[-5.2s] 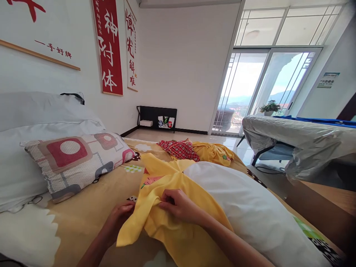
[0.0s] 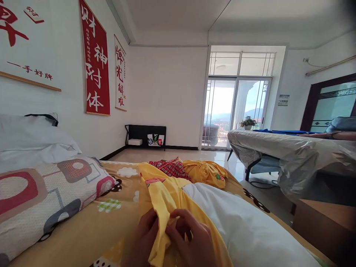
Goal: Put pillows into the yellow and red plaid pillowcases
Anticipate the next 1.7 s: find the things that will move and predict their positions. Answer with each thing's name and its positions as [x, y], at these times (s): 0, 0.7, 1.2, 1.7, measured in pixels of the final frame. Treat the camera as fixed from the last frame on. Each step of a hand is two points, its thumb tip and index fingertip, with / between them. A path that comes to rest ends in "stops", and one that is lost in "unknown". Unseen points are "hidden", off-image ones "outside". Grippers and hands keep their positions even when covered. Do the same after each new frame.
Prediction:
yellow pillowcase with pineapple print: [170, 204] [173, 212] [171, 213] [167, 214]
left hand: [162, 220]/[164, 212] [167, 216]/[170, 221] [166, 212]/[164, 224] [163, 235]/[155, 240]
right hand: [164, 226]/[167, 222] [168, 235]/[171, 232] [171, 222]/[175, 226] [172, 220]/[175, 223]

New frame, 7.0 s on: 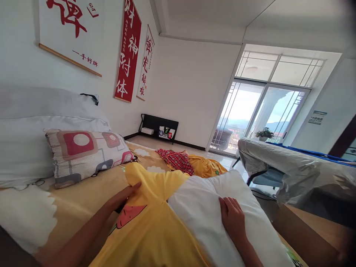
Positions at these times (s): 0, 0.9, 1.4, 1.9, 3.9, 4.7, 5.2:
yellow pillowcase with pineapple print: hidden [164, 180] [163, 178] [170, 176] [160, 165] [164, 163] [166, 164]
white pillow: [222, 219] [264, 228] [250, 213] [250, 213] [250, 213] [248, 212] [231, 212]
right hand: [220, 199]/[222, 208] [224, 215]/[225, 222] [181, 152]/[180, 148] [196, 153]/[206, 161] [235, 155]/[229, 161] [214, 191]/[212, 172] [193, 185]/[189, 183]

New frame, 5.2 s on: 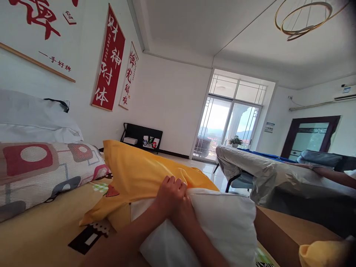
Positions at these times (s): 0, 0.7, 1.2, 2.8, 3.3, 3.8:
yellow pillowcase with pineapple print: [142, 177] [145, 179] [144, 183] [138, 177] [134, 177] [130, 188]
white pillow: [206, 226] [219, 216] [208, 219] [197, 236] [195, 223] [190, 213]
left hand: [181, 186]/[181, 188] [167, 194]/[171, 195] [160, 207]/[166, 207] [164, 196]/[166, 194] [141, 197]/[143, 199] [150, 205]/[151, 203]
right hand: [171, 198]/[169, 196] [172, 219]/[171, 203] [167, 209]/[169, 202] [207, 216]/[205, 196] [224, 246]/[225, 240] [215, 222]/[213, 222]

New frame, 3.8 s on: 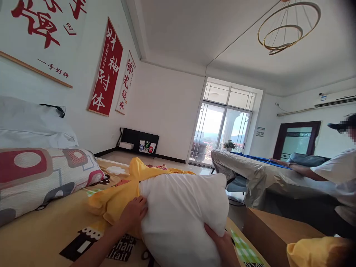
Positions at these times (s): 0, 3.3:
yellow pillowcase with pineapple print: [125, 193] [156, 189]
white pillow: [184, 215] [154, 239]
left hand: [145, 209]/[146, 207] [115, 243]/[129, 211]
right hand: [207, 223]/[206, 224] [161, 246]/[156, 219]

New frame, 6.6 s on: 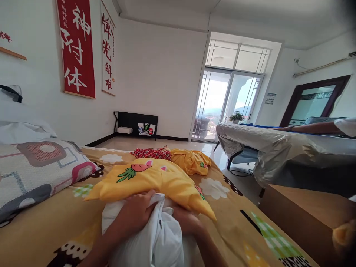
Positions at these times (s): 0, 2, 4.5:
white pillow: [147, 234] [140, 232] [149, 240]
right hand: [159, 228]/[160, 233] [146, 235]/[147, 211] [166, 215]/[149, 205]

